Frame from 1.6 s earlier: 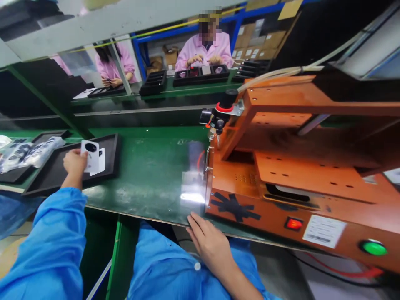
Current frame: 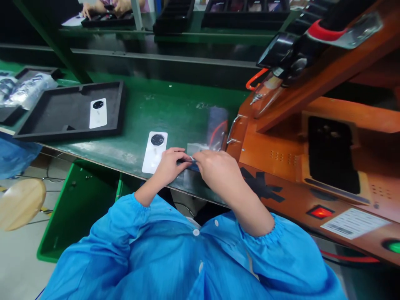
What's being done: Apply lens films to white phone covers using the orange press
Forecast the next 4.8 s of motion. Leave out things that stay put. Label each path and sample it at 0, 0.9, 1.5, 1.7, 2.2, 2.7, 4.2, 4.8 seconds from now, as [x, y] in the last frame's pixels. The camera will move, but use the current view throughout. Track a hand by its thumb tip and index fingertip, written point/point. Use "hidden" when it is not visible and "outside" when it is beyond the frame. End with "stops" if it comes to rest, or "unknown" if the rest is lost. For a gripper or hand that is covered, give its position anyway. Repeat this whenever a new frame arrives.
white phone cover with round black lens: [154, 152] [154, 152] [170, 167] [176, 168] [178, 169] stops
clear lens film: hidden hidden [175, 148] [170, 152] [170, 155] stops
left hand: [189, 163]/[192, 162] [197, 177]/[198, 159] [172, 194]/[166, 175] [180, 199]/[176, 178] [174, 192]/[172, 177] stops
right hand: [199, 160]/[198, 162] [215, 178]/[218, 186] [178, 145]/[179, 150] [173, 145]/[175, 150] [173, 150]/[176, 155] [176, 150]/[175, 153] [176, 150]/[176, 152] [178, 147]/[177, 143]

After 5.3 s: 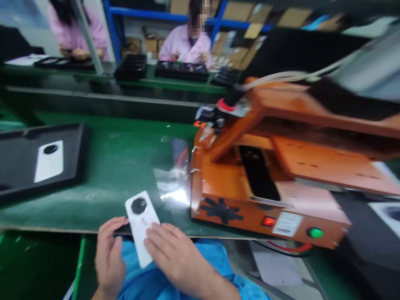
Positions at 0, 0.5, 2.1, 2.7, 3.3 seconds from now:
white phone cover with round black lens: [144, 227] [309, 193] [282, 180] [272, 179] [282, 193]
white phone cover with round black lens: [314, 184] [314, 184] [288, 277] [259, 251] hidden
left hand: [120, 233]/[124, 224] [216, 201]/[223, 197] [252, 271]/[246, 282] [228, 253]/[224, 258] [218, 242]/[216, 250]
right hand: [159, 251]/[151, 242] [307, 215]/[297, 200] [268, 193]/[269, 181] [268, 165]/[270, 156] [288, 179]/[293, 164]

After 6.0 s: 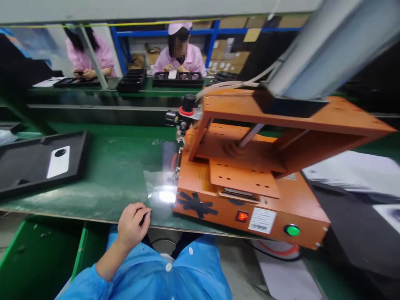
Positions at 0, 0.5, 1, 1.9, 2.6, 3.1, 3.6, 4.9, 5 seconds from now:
white phone cover with round black lens: [59, 162] [59, 162] [59, 162] [59, 162] [63, 168] [61, 169] [126, 214] [140, 210] [140, 210]
left hand: [146, 210]/[149, 208] [145, 195]/[148, 194] [155, 211]/[156, 204] [162, 234]/[159, 202] [71, 161]/[65, 160] [57, 154]/[51, 156] [116, 217]/[122, 208] [146, 240]/[137, 216] [146, 241]/[137, 216]

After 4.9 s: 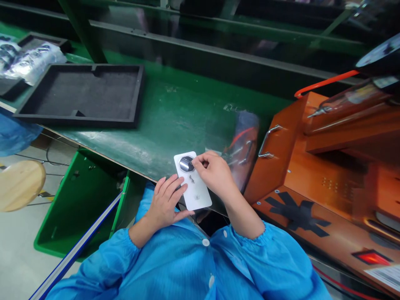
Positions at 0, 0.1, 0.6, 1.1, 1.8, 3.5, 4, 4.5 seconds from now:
white phone cover with round black lens: outside outside outside outside outside outside outside [246, 239]
white phone cover with round black lens: [193, 181] [193, 181] [193, 181] [193, 181] [189, 182] outside outside outside
left hand: [194, 212]/[187, 185] [194, 212]/[187, 185] [194, 212]/[187, 185] [194, 213]/[187, 186] [178, 211]/[182, 188] outside outside [281, 253]/[245, 256]
right hand: [195, 161]/[193, 166] [195, 160]/[193, 166] [195, 161]/[194, 166] [194, 161]/[194, 166] [199, 210]/[184, 190] outside outside outside/[387, 186]

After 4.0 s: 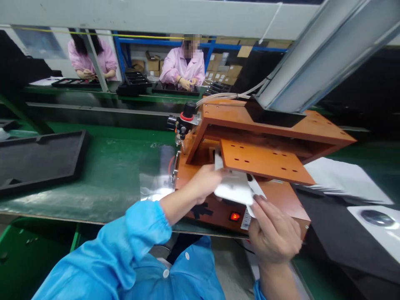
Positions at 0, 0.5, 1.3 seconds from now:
white phone cover with round black lens: [233, 183] [182, 248] [199, 245]
white phone cover with round black lens: [256, 193] [225, 169] [229, 178]
left hand: [236, 172]/[233, 178] [185, 243]/[172, 261] [184, 243]/[182, 249]
right hand: [261, 215]/[248, 200] [233, 184]/[221, 177] [220, 192]/[228, 182]

